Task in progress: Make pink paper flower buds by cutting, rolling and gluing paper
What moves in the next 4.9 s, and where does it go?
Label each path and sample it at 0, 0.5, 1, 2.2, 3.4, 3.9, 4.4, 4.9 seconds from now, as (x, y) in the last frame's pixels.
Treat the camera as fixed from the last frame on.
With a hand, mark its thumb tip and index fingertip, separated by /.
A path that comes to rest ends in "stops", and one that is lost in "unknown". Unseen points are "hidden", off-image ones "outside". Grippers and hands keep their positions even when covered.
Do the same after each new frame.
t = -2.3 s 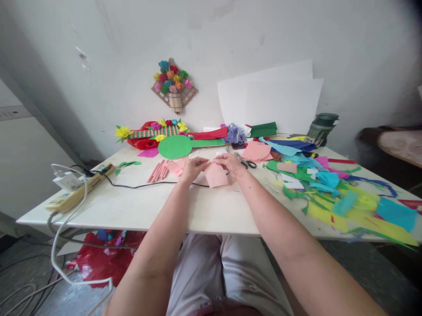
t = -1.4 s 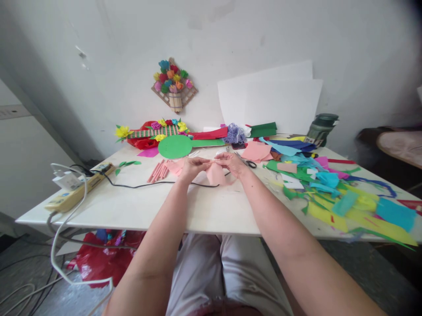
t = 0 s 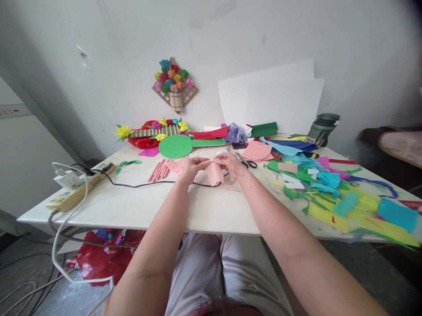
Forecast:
left hand: (211, 162)/(211, 162) (211, 162)/(209, 163) (209, 162)/(210, 162) (210, 163)/(210, 160) (205, 156)/(212, 162) (210, 161)/(207, 169) (210, 160)/(204, 169) (211, 162)/(203, 167)

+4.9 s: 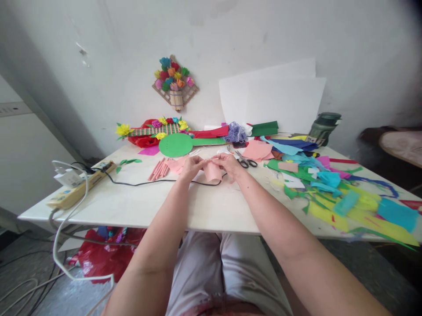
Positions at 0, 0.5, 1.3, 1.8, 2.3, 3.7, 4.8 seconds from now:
left hand: (212, 161)/(203, 166) (213, 163)/(206, 163) (209, 160)/(209, 158) (208, 161)/(209, 161) (208, 162)/(204, 166) (206, 162)/(206, 165) (206, 161)/(205, 162)

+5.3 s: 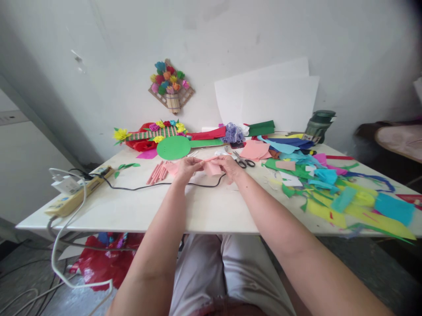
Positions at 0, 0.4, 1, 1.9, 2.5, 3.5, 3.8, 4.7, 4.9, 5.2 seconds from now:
left hand: (205, 162)/(203, 164) (205, 163)/(203, 162) (209, 165)/(207, 169) (207, 166)/(204, 169) (203, 161)/(204, 167) (205, 164)/(201, 168) (205, 165)/(203, 168) (209, 172)/(207, 174) (210, 173)/(208, 174) (207, 164)/(204, 168)
right hand: (210, 161)/(210, 161) (210, 158)/(211, 162) (207, 162)/(212, 166) (212, 157)/(213, 160) (211, 159)/(212, 162) (209, 161)/(210, 163) (210, 161)/(209, 162) (210, 169)/(209, 169) (209, 170)/(209, 170) (209, 158)/(212, 163)

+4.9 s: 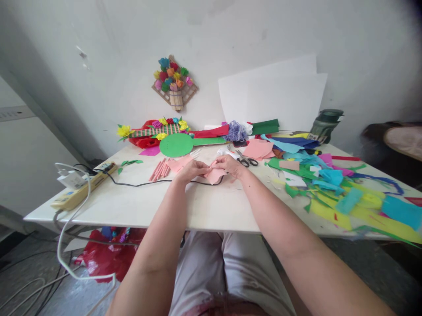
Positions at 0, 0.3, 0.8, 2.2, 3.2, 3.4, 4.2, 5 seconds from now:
pink paper sheet: (213, 174) (211, 164) (209, 162) (200, 156) (201, 155) (202, 155) (202, 157) (203, 158)
white hot glue gun with black cord: (224, 154) (224, 154) (224, 154) (226, 153) (223, 142) (222, 144) (221, 149) (222, 149)
left hand: (212, 171)/(210, 172) (210, 162)/(206, 166) (210, 160)/(209, 163) (198, 156)/(197, 157) stops
right hand: (212, 168)/(212, 168) (212, 155)/(214, 161) (211, 160)/(215, 162) (231, 159)/(231, 154) (219, 153)/(223, 153) (218, 154)/(221, 157) stops

